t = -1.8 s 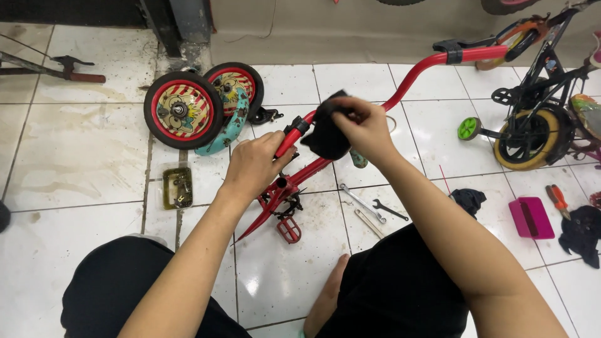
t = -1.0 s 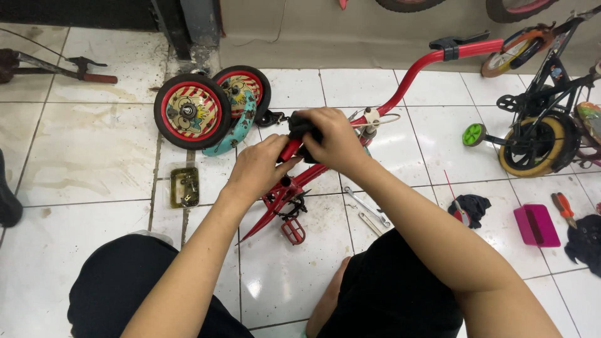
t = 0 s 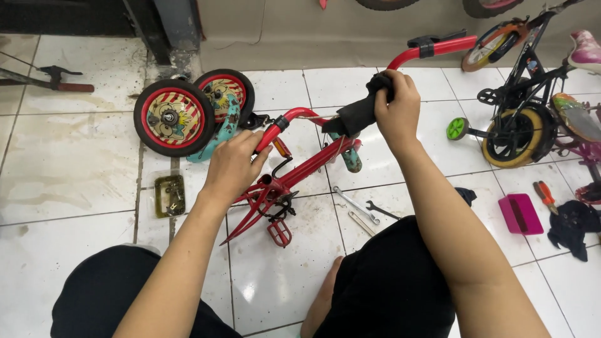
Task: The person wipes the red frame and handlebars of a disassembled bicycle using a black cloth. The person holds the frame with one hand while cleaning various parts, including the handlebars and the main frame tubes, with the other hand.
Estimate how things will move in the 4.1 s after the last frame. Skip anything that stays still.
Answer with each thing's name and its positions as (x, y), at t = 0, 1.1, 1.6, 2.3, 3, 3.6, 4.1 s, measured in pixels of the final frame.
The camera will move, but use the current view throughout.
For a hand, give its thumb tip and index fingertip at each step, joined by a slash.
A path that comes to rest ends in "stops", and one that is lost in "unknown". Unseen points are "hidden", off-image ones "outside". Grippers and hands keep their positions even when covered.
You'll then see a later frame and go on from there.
black wiping cloth: (359, 113) (358, 114) (390, 88) (400, 67) (393, 82) (387, 89) (385, 90)
left hand: (268, 151)/(264, 136) (274, 157)/(269, 140) (274, 156)/(270, 139) (280, 160)/(275, 144) (280, 162)/(275, 145) (274, 159)/(274, 142) (277, 158)/(272, 141)
right hand: (384, 89)/(382, 73) (362, 96)/(364, 83) (403, 80)/(410, 73) (402, 56)/(419, 60) (398, 60)/(412, 64) (388, 72)/(396, 74) (383, 70)/(396, 72)

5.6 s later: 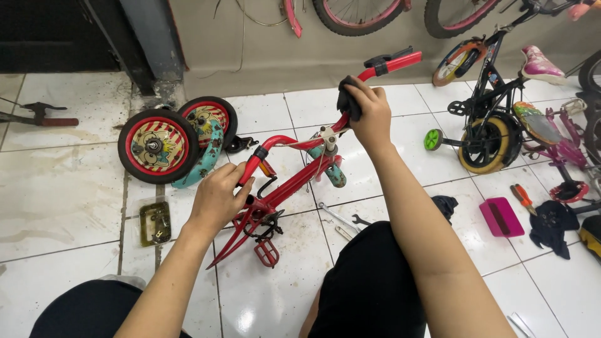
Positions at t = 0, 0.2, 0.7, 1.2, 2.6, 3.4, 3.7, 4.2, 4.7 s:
black wiping cloth: (348, 98) (339, 123) (343, 110) (335, 128) (394, 76) (319, 134) (241, 163) (262, 159) (268, 162)
red bicycle frame with handlebars: (295, 184) (295, 183) (292, 184) (289, 183) (296, 183) (286, 187) (267, 199) (271, 196) (271, 191)
left hand: (253, 183)/(247, 165) (254, 181)/(248, 165) (253, 181)/(248, 166) (256, 180)/(247, 167) (253, 179)/(249, 166) (254, 181)/(248, 172) (258, 189)/(248, 185) (251, 179)/(248, 169) (248, 171)/(244, 163)
right hand: (352, 107)/(345, 84) (346, 128)/(334, 117) (347, 114)/(341, 100) (331, 130)/(331, 121) (413, 74)/(419, 50) (319, 116)/(315, 104) (238, 168)/(241, 161) (258, 161)/(262, 150) (271, 148)/(279, 144)

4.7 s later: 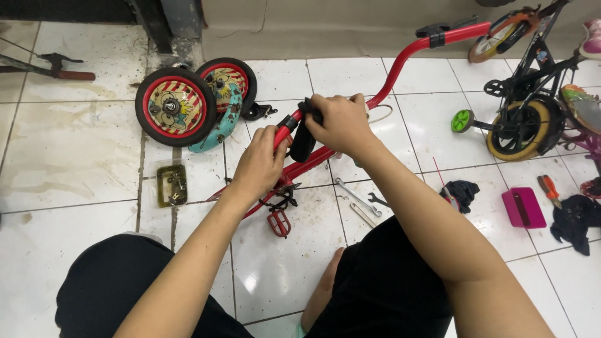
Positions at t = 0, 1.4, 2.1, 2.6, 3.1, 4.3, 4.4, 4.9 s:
black wiping cloth: (303, 133) (318, 132) (324, 135) (323, 136) (321, 131) (324, 125) (315, 131) (313, 141)
left hand: (284, 141)/(279, 133) (306, 151)/(289, 142) (312, 157)/(293, 151) (311, 154)/(290, 147) (301, 151)/(286, 148) (292, 149)/(280, 138) stops
right hand: (308, 119)/(316, 115) (320, 106)/(322, 116) (322, 107)/(326, 124) (320, 105)/(323, 119) (319, 104)/(328, 112) (322, 115)/(321, 109) (304, 124)/(305, 114) (302, 128)/(298, 120)

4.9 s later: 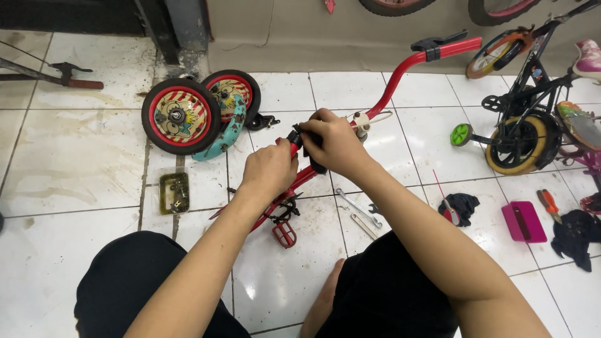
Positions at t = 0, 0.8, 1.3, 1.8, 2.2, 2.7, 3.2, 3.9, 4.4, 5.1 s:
black wiping cloth: (315, 150) (310, 156) (299, 172) (287, 189) (289, 187) (295, 184) (294, 181) (297, 179) (305, 146) (335, 218)
red bicycle frame with handlebars: (306, 175) (298, 183) (304, 176) (305, 174) (304, 172) (304, 172) (303, 172) (304, 172) (304, 177) (320, 174)
left hand: (296, 158)/(280, 147) (287, 176)/(287, 156) (284, 177)/(285, 155) (285, 176)/(286, 154) (283, 175)/(282, 151) (284, 174)/(284, 153) (283, 177)/(283, 154) (283, 177)/(283, 154) (290, 173)/(281, 162) (287, 171)/(276, 167)
right hand: (303, 138)/(300, 130) (304, 136)/(306, 129) (292, 167)/(292, 161) (292, 178)/(293, 174) (290, 166)/(294, 164) (297, 155)/(301, 152) (289, 172)/(292, 168) (290, 172)/(293, 167) (303, 142)/(297, 136) (326, 190)/(324, 188)

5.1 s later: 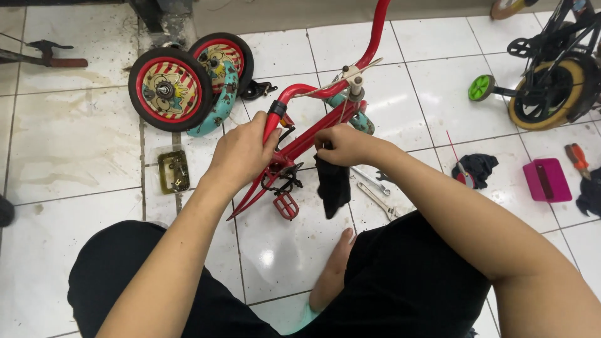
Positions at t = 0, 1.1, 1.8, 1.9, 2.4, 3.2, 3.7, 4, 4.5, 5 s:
black wiping cloth: (332, 182) (307, 183) (400, 155) (384, 131) (370, 134) (370, 130) (366, 133) (367, 136) (365, 137) (367, 131)
red bicycle frame with handlebars: (312, 136) (326, 133) (320, 128) (320, 128) (318, 133) (313, 137) (314, 147) (311, 155) (312, 160) (315, 158)
left hand: (275, 134)/(264, 131) (277, 85)/(270, 78) (264, 56)/(260, 46) (263, 58)/(261, 46) (268, 64)/(266, 51) (257, 186)/(248, 155) (257, 200)/(252, 177) (257, 206)/(251, 180) (270, 199)/(256, 187) (267, 204)/(258, 183)
right hand: (322, 153)/(320, 152) (285, 168)/(264, 152) (372, 130)/(383, 113) (369, 117)/(378, 96) (345, 107)/(355, 110) (349, 112)/(361, 106) (334, 105)/(351, 110) (332, 110)/(349, 113) (329, 113)/(346, 111) (336, 107)/(353, 110)

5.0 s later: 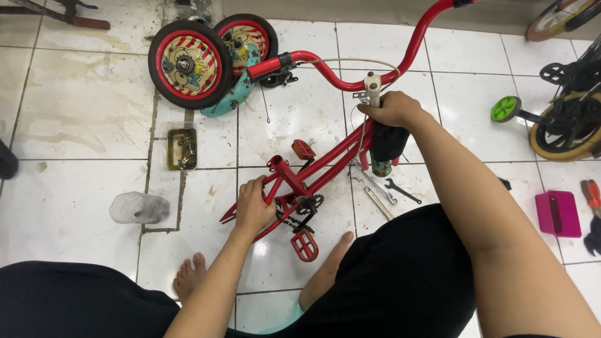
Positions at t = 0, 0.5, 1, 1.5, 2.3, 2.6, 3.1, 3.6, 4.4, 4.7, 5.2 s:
black wiping cloth: (388, 141) (390, 143) (389, 151) (390, 153) (302, 167) (284, 200) (305, 185) (328, 191) (238, 194) (243, 200) (271, 186)
red bicycle frame with handlebars: (329, 161) (330, 166) (332, 171) (333, 172) (331, 183) (330, 177) (347, 175) (318, 183) (316, 170) (322, 173) (328, 175)
left hand: (272, 202)/(265, 178) (271, 201)/(268, 180) (271, 203)/(271, 183) (273, 203)/(273, 185) (271, 193)/(260, 180) (267, 193)/(262, 186) (276, 195)/(264, 183) (271, 201)/(253, 172) (223, 172)/(225, 174) (274, 180)/(266, 173) (269, 196)/(262, 196)
right hand: (359, 111)/(376, 115) (358, 113)/(375, 116) (360, 122)/(377, 124) (363, 124)/(379, 126) (311, 164)/(312, 144) (286, 213)/(279, 211) (314, 179)/(315, 164) (331, 182)/(327, 172) (314, 150)/(316, 163) (347, 161)/(339, 151) (345, 172)/(347, 159)

